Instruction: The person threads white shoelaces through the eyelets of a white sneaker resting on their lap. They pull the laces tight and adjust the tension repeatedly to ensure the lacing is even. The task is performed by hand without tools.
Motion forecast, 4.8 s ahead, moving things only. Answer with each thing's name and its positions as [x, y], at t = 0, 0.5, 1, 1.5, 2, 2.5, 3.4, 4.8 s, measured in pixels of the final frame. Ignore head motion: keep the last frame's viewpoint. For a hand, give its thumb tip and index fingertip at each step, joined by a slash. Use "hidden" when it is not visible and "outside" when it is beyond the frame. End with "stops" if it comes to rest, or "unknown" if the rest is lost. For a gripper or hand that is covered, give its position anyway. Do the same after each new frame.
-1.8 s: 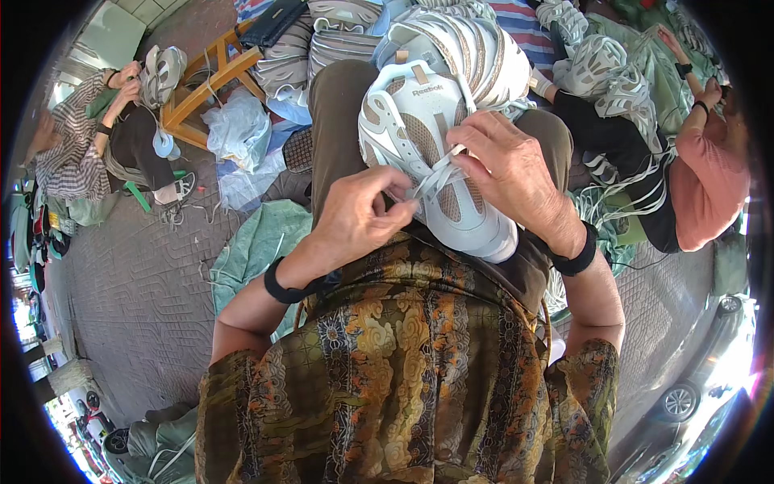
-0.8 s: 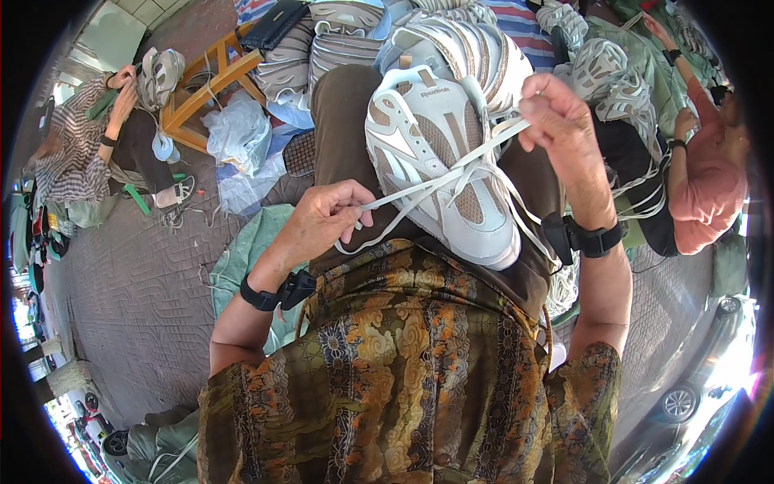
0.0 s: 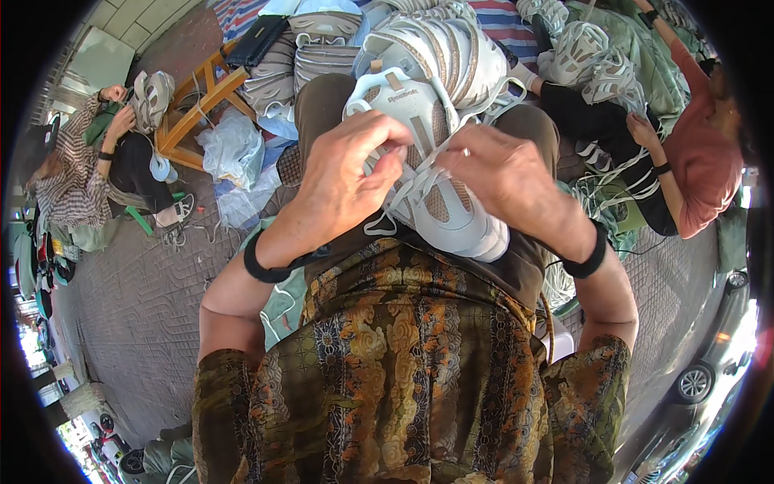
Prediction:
white shoelace: [422, 177] [419, 166] [426, 159] [470, 151] [470, 173] [475, 189] [430, 180] [421, 178]
left hand: [396, 151]/[401, 141] [408, 145]/[422, 130] [433, 163]/[438, 141] [435, 165]/[434, 152] [393, 11]/[419, 8] unknown
right hand: [468, 176]/[450, 160] [441, 157]/[442, 152] [406, 69]/[398, 46] [659, 77]/[642, 49] [608, 26]/[578, 15] outside/[407, 5] outside/[372, 13] [420, 39]/[400, 56]

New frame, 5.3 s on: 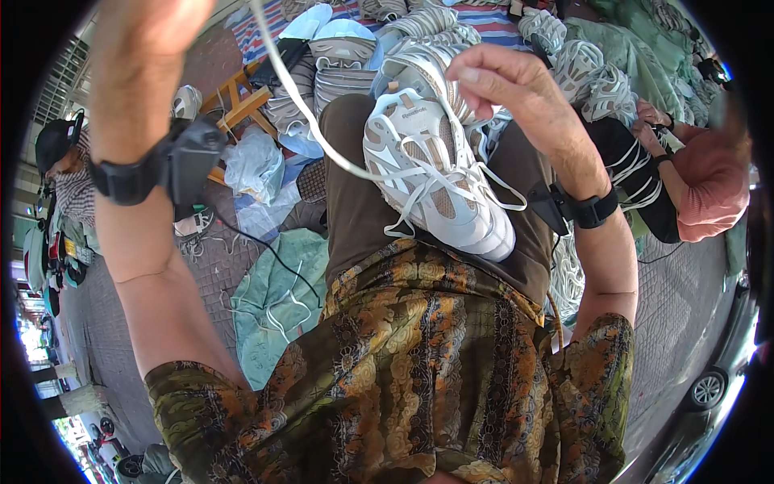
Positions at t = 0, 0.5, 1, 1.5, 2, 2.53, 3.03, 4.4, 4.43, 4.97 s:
white shoelace: [435, 177] [432, 176] [442, 175] [442, 175] [456, 173] [458, 174] [464, 181] [439, 169] stops
right hand: [466, 73]/[449, 82] [442, 157]/[445, 147] [468, 2]/[443, 34] [417, 38]/[422, 84] [415, 78]/[412, 92] [396, 64]/[393, 81] [430, 98]/[402, 88] [408, 112]/[419, 142] [398, 106]/[412, 138] [567, 66]/[538, 72]

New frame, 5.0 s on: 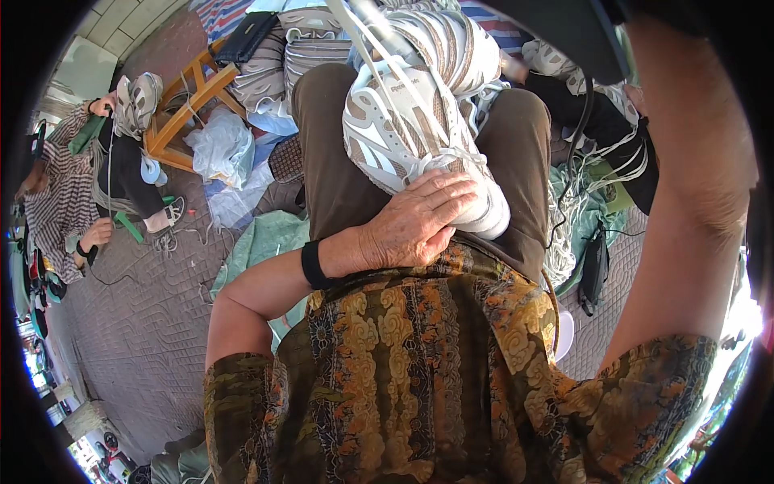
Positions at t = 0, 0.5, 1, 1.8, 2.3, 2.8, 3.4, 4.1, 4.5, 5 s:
white shoelace: [435, 148] [436, 153] [437, 147] [429, 148] [422, 160] [432, 155] [394, 128] [426, 140] [399, 134] [430, 140]
white and beige sneaker upper: [417, 148] [421, 147] [421, 147] [421, 147] [413, 156] [413, 156] [404, 167] [413, 152] [407, 158] [421, 150]
left hand: [446, 225]/[477, 199] [351, 87]/[357, 53] outside outside [393, 215]/[397, 194] [434, 229]/[458, 207] [440, 226]/[464, 203] [430, 216]/[447, 199] [425, 219]/[441, 203] [395, 121]/[396, 111]
right hand: [607, 41]/[564, 41] [584, 10]/[554, 20] unknown

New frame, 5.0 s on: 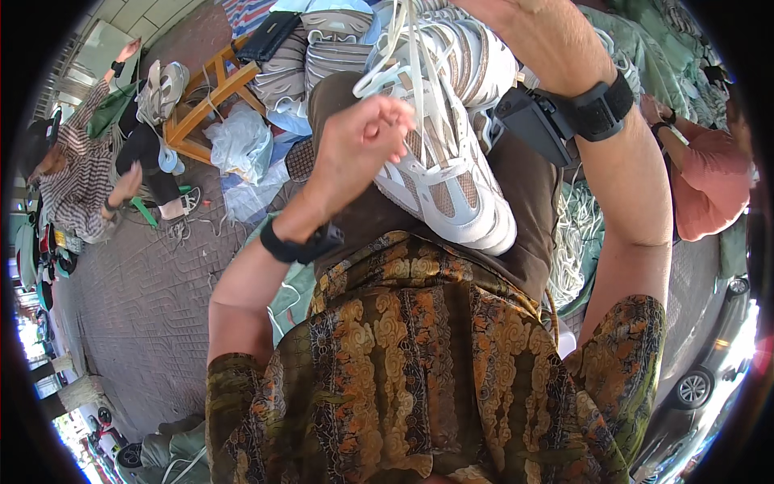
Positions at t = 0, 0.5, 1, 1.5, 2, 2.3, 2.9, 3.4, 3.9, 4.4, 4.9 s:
left hand: [407, 131]/[409, 121] [293, 52]/[317, 64] [167, 159]/[174, 154] [318, 174]/[321, 160] [420, 214]/[436, 188] [415, 223]/[431, 199] [400, 189]/[421, 167] [380, 177]/[390, 149] [369, 166]/[370, 157] [326, 185]/[325, 187] [301, 201]/[297, 184]

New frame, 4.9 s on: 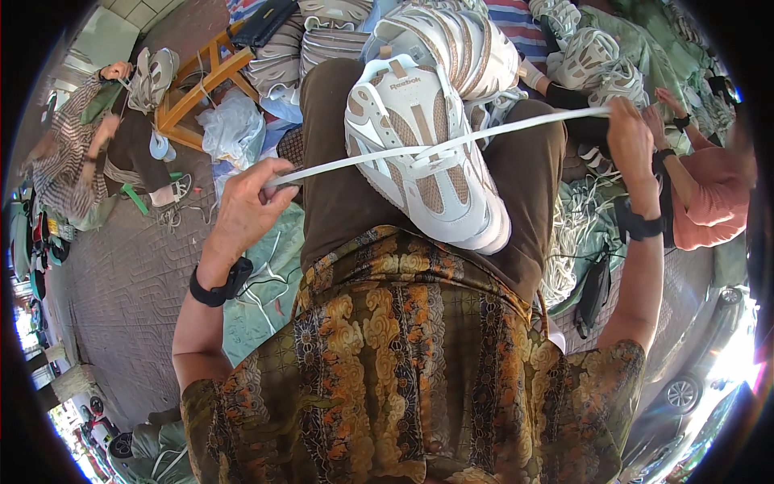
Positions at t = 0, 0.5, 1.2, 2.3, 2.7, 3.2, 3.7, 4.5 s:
left hand: [290, 191]/[286, 173] [175, 213]/[174, 204] [131, 289]/[136, 296] [380, 149]/[383, 142] [399, 153]/[389, 150] [388, 156]/[397, 145] [386, 168]/[398, 149] [406, 162]/[420, 141]
right hand: [617, 113]/[612, 107] [686, 222]/[688, 215] [701, 316]/[703, 308] [468, 140]/[475, 136] [470, 137]/[478, 136] [481, 136]/[477, 134] [483, 139]/[473, 133] [477, 135]/[472, 131]

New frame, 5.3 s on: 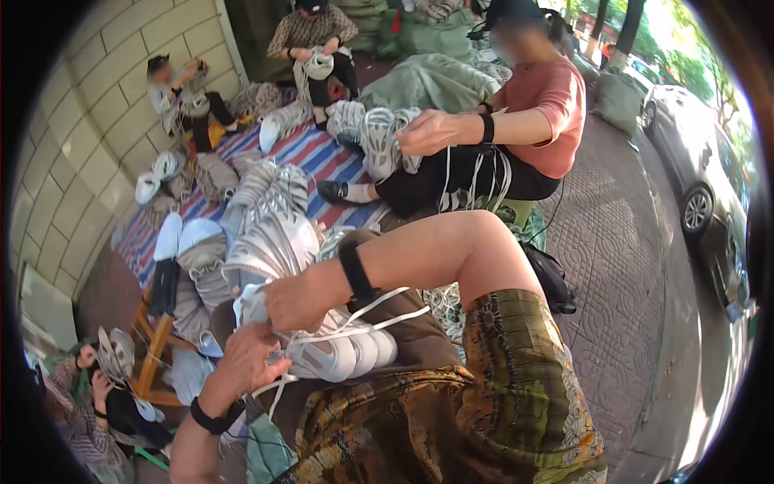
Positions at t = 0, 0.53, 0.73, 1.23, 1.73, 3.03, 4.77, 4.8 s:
white shoelace: [317, 336] [317, 334] [317, 334] [314, 330] [306, 328] [297, 339] [295, 326] [295, 325]
left hand: [286, 364]/[277, 347] [285, 362]/[276, 352] [283, 358]/[272, 351] [283, 338]/[276, 341] [283, 336]/[280, 338] [232, 273]/[230, 272] [252, 369]/[250, 370] [243, 375]/[241, 377]
right hand: [306, 317]/[297, 315] [309, 311]/[294, 310] [302, 316]/[294, 312] [300, 320]/[291, 318] [272, 305]/[276, 299] [393, 329]/[384, 319] [332, 207]/[355, 232] [329, 212]/[353, 237]

